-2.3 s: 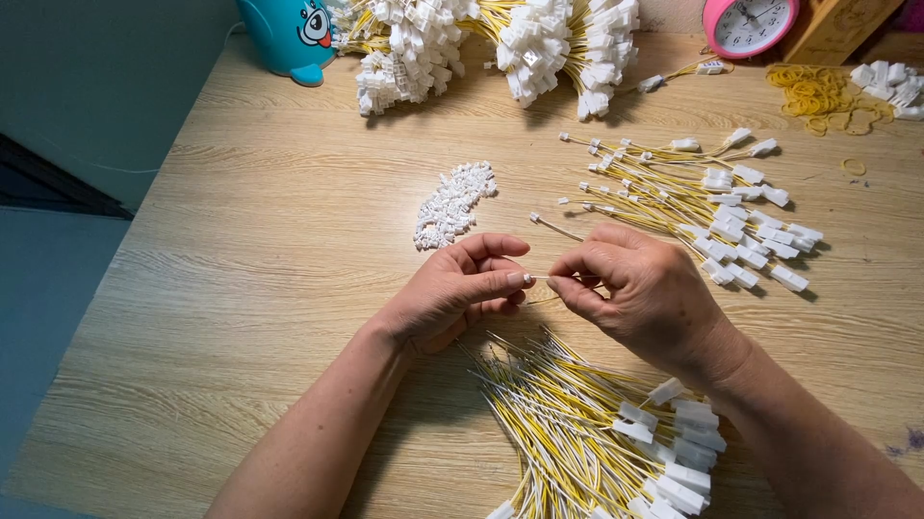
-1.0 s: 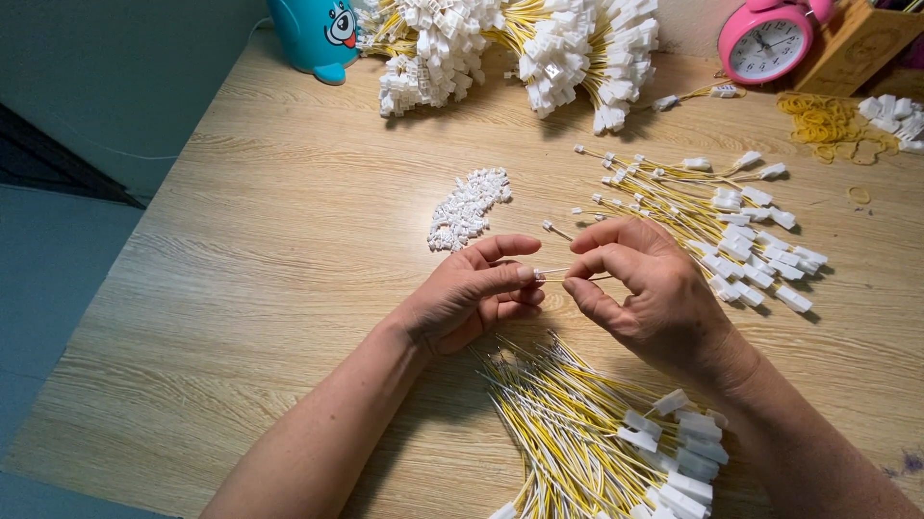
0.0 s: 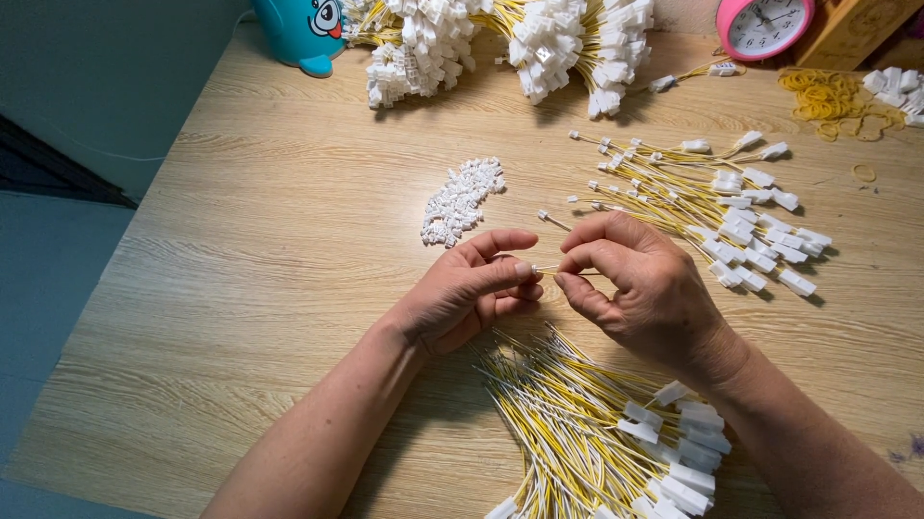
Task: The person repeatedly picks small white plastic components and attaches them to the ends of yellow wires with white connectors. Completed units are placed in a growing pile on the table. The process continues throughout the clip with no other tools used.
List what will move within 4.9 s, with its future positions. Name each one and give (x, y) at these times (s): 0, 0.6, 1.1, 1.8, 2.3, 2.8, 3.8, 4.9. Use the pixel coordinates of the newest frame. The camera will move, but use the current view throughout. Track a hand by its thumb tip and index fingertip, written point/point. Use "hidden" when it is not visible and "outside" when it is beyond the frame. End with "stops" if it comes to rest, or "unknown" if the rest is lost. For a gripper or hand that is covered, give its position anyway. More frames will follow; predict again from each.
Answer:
yellow and white wire with connector: (592, 274) (652, 216) (631, 201) (631, 201) hidden hidden hidden hidden
yellow and white wire with connector: hidden hidden (622, 373) (629, 315) (654, 232) (578, 225) (582, 230) (579, 243)
small white plastic component: (536, 268) (597, 202) (560, 200) (560, 200) hidden hidden hidden hidden
left hand: (526, 266)/(532, 242) (520, 245)/(521, 224) (590, 317)/(592, 298) (601, 434)/(635, 364) (577, 405)/(594, 326) (569, 208)/(590, 221) (497, 205)/(511, 212) (502, 235)/(490, 215)
right hand: (558, 271)/(564, 278) (604, 219)/(612, 195) (699, 376)/(674, 354) (684, 311)/(686, 304) (739, 268)/(735, 250) (639, 258)/(639, 254) (635, 251)/(650, 203) (549, 245)/(549, 253)

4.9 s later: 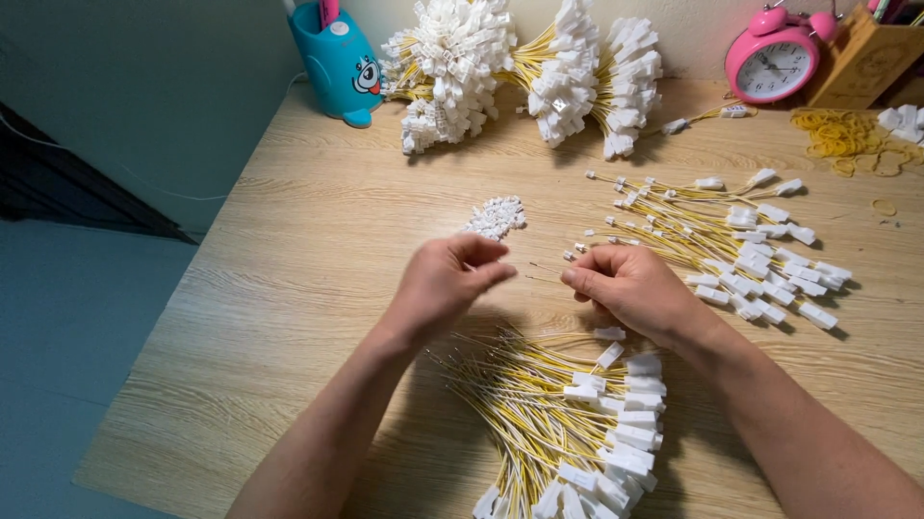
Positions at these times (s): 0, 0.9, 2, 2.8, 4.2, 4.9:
small white plastic component: hidden (503, 219) (530, 252) (536, 258) (543, 260) (550, 265)
left hand: (517, 272)/(507, 253) (502, 222)/(505, 213) (524, 252)/(539, 239) (523, 251)/(537, 237) (531, 254)/(542, 244) (541, 261)/(546, 248)
right hand: (563, 282)/(563, 289) (580, 285)/(578, 287) (583, 275)/(584, 273) (585, 276)/(581, 281) (584, 273)/(584, 278) (583, 282)/(582, 281)

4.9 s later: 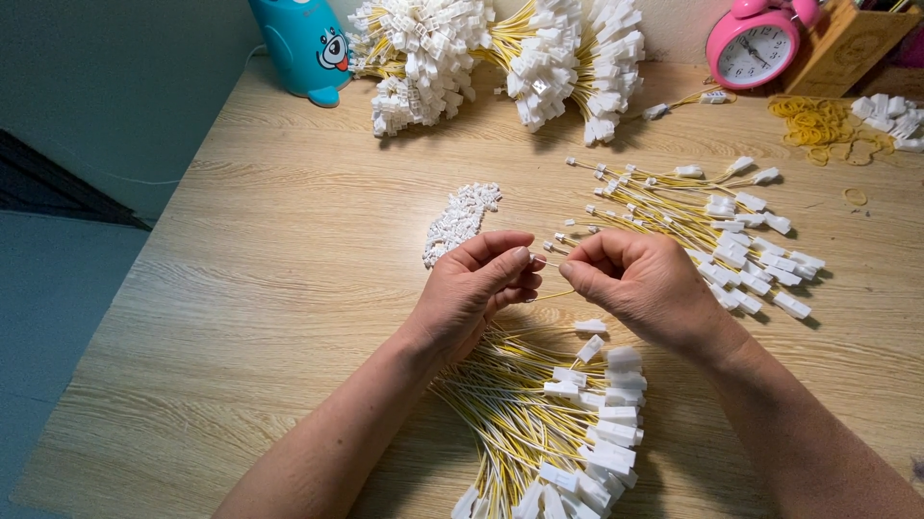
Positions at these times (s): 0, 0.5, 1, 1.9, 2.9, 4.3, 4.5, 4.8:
yellow and white wire with connector: (589, 277) (591, 276) (579, 270) (581, 258) (583, 259) (597, 253) (616, 214) (599, 219)
small white plastic component: (533, 257) (535, 261) (527, 255) (524, 254) (525, 252) (540, 250) (573, 183) (575, 183)
left hand: (523, 252)/(528, 238) (527, 255)/(527, 242) (514, 246)/(516, 237) (511, 245)/(514, 239) (511, 247)/(514, 241) (530, 246)/(528, 236) (518, 232)/(519, 217) (537, 242)/(542, 221)
right hand: (566, 274)/(566, 273) (567, 268)/(564, 269) (558, 260)/(552, 260) (561, 253)/(569, 268) (565, 253)/(575, 266) (565, 253)/(570, 254) (597, 229)/(599, 206) (591, 312)/(584, 301)

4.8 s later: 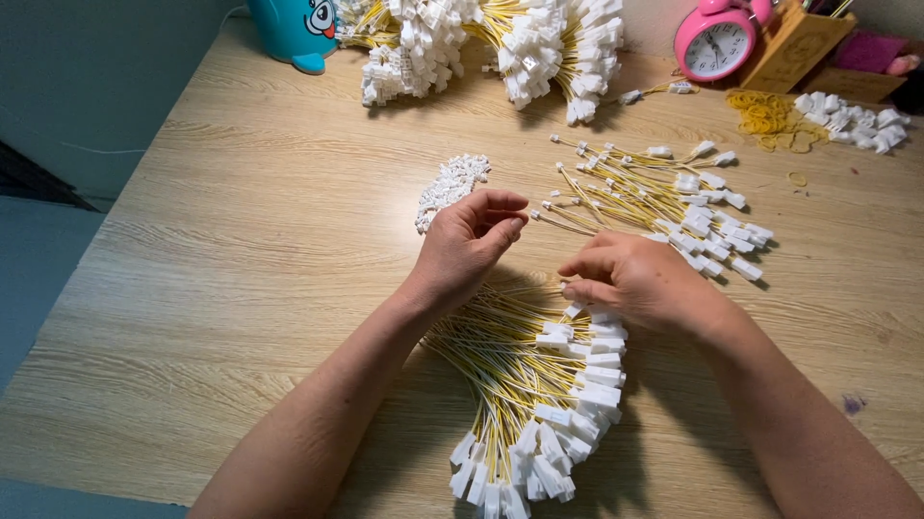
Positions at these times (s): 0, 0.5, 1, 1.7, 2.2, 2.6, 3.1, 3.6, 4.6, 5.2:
yellow and white wire with connector: (520, 291) (544, 267) (510, 188) (535, 216) (530, 218) (567, 223) (564, 235) (574, 230) (567, 223) (551, 237)
small white plastic component: hidden hidden hidden hidden hidden hidden hidden hidden (510, 220) (489, 214)
left hand: (522, 222)/(526, 201) (499, 181)/(511, 185) (536, 205)/(549, 207) (494, 182)/(499, 198) (505, 193)/(508, 208) (525, 203)/(520, 209) (472, 212)/(477, 199) (487, 204)/(477, 205) (509, 217)/(510, 223) (481, 198)/(492, 206)
right hand: (572, 289)/(565, 279) (619, 247)/(608, 243) (568, 223)/(576, 221) (595, 241)/(594, 245) (547, 217)/(543, 199) (534, 213)/(538, 220) (537, 237)/(541, 246) (543, 230)/(546, 238) (543, 209)/(541, 217) (525, 229)/(522, 235)

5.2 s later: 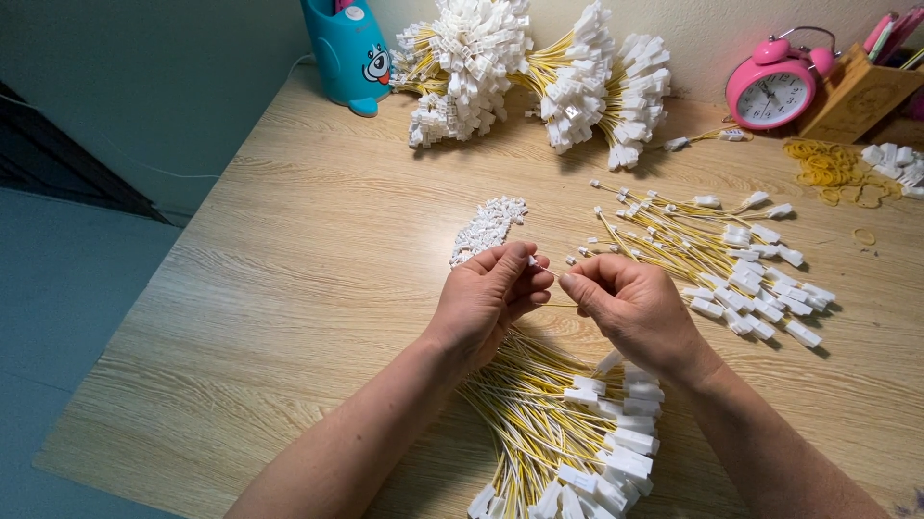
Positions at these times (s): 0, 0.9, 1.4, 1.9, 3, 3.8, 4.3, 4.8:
yellow and white wire with connector: (595, 293) (607, 293) (610, 290) (607, 273) (605, 273) (609, 276) (614, 280) (647, 266)
small white plastic component: (531, 261) (548, 266) (555, 264) (548, 259) (548, 266) (552, 269) (556, 271) (590, 248)
left hand: (524, 244)/(534, 252) (539, 255)/(549, 259) (548, 261)/(553, 253) (540, 255)/(543, 251) (535, 260)/(541, 252) (541, 264)/(546, 257) (548, 268)/(551, 257) (560, 277)/(570, 260)
right hand: (567, 278)/(564, 284) (575, 279)/(575, 288) (582, 274)/(578, 279) (585, 271)/(576, 269) (583, 267)/(586, 271) (585, 268)/(590, 274) (582, 273)/(587, 277) (618, 332)/(605, 326)

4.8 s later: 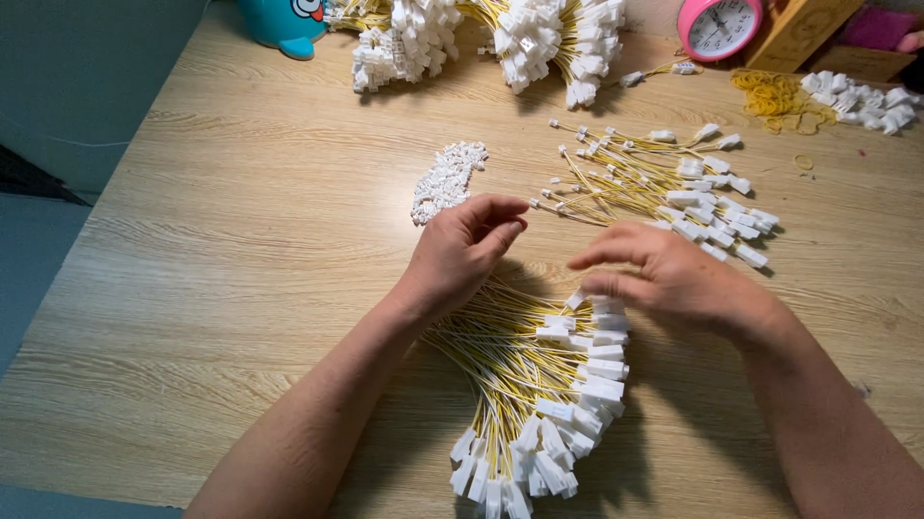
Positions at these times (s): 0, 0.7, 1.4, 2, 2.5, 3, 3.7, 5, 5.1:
yellow and white wire with connector: (537, 326) (556, 310) (522, 204) (497, 192) (520, 204) (516, 209) (515, 215) (578, 237) (578, 236)
left hand: (517, 225)/(527, 207) (556, 313)/(549, 304) (560, 222)/(561, 199) (503, 176)/(497, 189) (542, 211)/(539, 215) (522, 205)/(522, 191) (465, 170)/(463, 169) (468, 206)/(469, 195) (476, 204)/(471, 200)
right hand: (578, 276)/(564, 271) (601, 278)/(602, 280) (593, 209)/(588, 194) (575, 221)/(579, 208) (573, 219)/(573, 210) (561, 235)/(560, 224) (586, 252)/(581, 242) (538, 230)/(537, 230) (539, 230)/(538, 229)

